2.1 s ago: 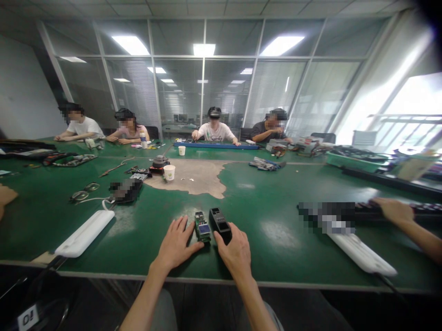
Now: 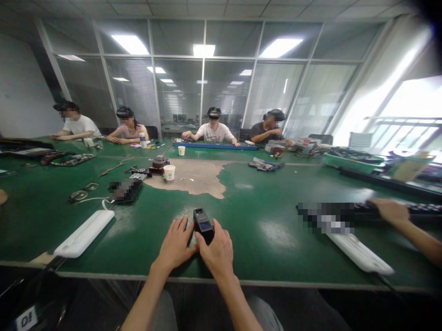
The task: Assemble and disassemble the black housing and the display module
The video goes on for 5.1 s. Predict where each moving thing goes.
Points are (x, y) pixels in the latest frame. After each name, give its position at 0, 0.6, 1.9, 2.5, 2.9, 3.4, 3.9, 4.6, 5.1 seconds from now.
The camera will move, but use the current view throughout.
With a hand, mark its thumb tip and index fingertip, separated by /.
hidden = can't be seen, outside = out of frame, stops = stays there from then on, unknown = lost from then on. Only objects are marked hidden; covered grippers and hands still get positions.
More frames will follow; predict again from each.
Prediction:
black plastic housing: (204, 224) (202, 226) (222, 224) (221, 223) (214, 212) (203, 219) (203, 222) (201, 226) (201, 225)
right hand: (202, 233)/(213, 221) (200, 235)/(207, 229) (222, 232)/(229, 224) (220, 232)/(230, 222) (214, 220)/(222, 212) (202, 223)/(210, 217) (202, 230)/(211, 221) (200, 233)/(207, 226) (199, 232)/(206, 227)

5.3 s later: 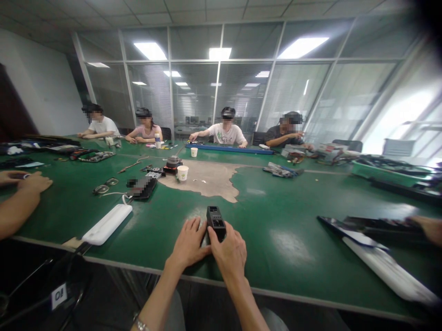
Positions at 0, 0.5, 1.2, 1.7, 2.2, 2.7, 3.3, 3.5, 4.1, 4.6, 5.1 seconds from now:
black plastic housing: (216, 222) (239, 217) (239, 227) (239, 227) (238, 226) (216, 222) (216, 229) (215, 228) (232, 217) (240, 229) (240, 229)
right hand: (213, 228)/(222, 223) (239, 223)/(245, 219) (237, 235)/(248, 228) (235, 233)/(253, 224) (237, 232)/(244, 225) (215, 227)/(223, 221) (213, 237)/(223, 228) (212, 235)/(224, 226) (231, 226)/(239, 217) (239, 235)/(247, 229) (236, 236)/(253, 227)

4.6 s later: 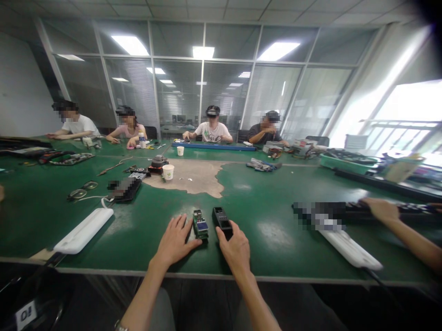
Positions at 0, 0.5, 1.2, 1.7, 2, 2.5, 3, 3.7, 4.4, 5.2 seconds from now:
black plastic housing: (222, 222) (222, 222) (222, 222) (202, 215) (201, 222) (200, 223) (217, 213) (223, 222) (218, 213) (201, 220)
right hand: (221, 228)/(229, 221) (218, 228)/(235, 218) (222, 228)/(230, 220) (201, 221)/(208, 213) (200, 228)/(208, 218) (199, 232)/(208, 222) (217, 220)/(224, 212) (222, 229)/(233, 220) (218, 220)/(224, 214) (202, 227)/(208, 219)

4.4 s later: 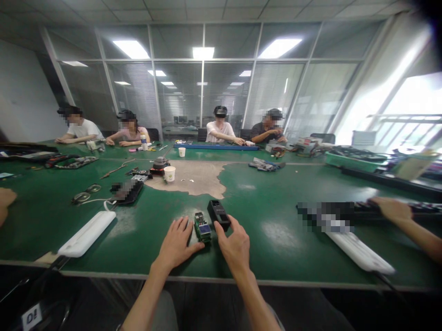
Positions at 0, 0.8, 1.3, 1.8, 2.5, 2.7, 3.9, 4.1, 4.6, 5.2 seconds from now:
black plastic housing: (219, 215) (202, 222) (203, 226) (203, 218) (224, 223) (224, 223) (206, 216) (203, 218) (203, 227) (203, 227)
right hand: (219, 223)/(226, 216) (203, 230)/(210, 221) (200, 235)/(213, 222) (203, 225)/(210, 216) (225, 229)/(232, 222) (224, 231)/(235, 222) (208, 222)/(215, 215) (203, 222)/(210, 216) (201, 234)/(210, 224) (201, 236)/(210, 226)

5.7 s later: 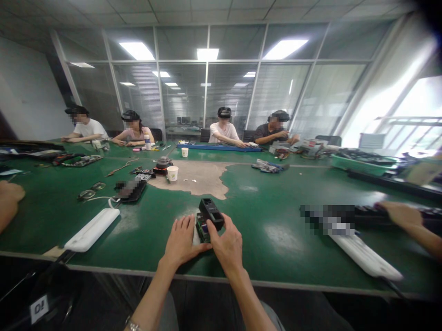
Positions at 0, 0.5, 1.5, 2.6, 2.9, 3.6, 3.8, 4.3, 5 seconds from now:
black plastic housing: (211, 213) (225, 223) (225, 224) (207, 219) (204, 220) (205, 226) (204, 227) (208, 215) (227, 222)
left hand: (207, 243)/(195, 217) (210, 245)/(196, 217) (211, 246)/(196, 218) (205, 244)/(193, 217) (201, 242)/(192, 215) (198, 241)/(192, 212) (200, 241)/(192, 213) (206, 243)/(193, 213) (209, 245)/(191, 213)
right hand: (212, 222)/(219, 214) (226, 229)/(232, 223) (226, 231)/(237, 222) (207, 225)/(214, 219) (204, 226)/(211, 220) (203, 235)/(214, 222) (204, 235)/(215, 223) (209, 222)/(216, 215) (228, 229)/(235, 222)

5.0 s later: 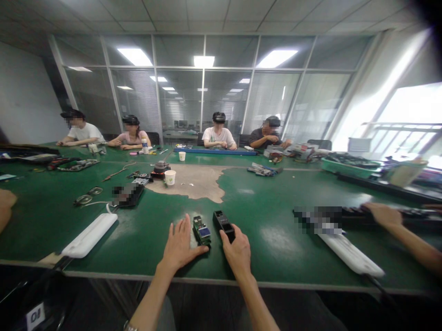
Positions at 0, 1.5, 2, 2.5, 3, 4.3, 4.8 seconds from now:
black plastic housing: (224, 225) (202, 224) (202, 230) (202, 230) (202, 223) (223, 227) (212, 216)
left hand: (206, 248)/(188, 217) (201, 245)/(187, 215) (197, 247)/(188, 215) (197, 245)/(189, 217) (202, 246)/(191, 220) (207, 245)/(195, 223) (206, 246)/(192, 222)
right hand: (224, 231)/(231, 225) (204, 229)/(210, 222) (200, 239)/(212, 225) (201, 239)/(210, 227) (204, 230)/(210, 222) (221, 235)/(236, 223) (213, 223)/(220, 219)

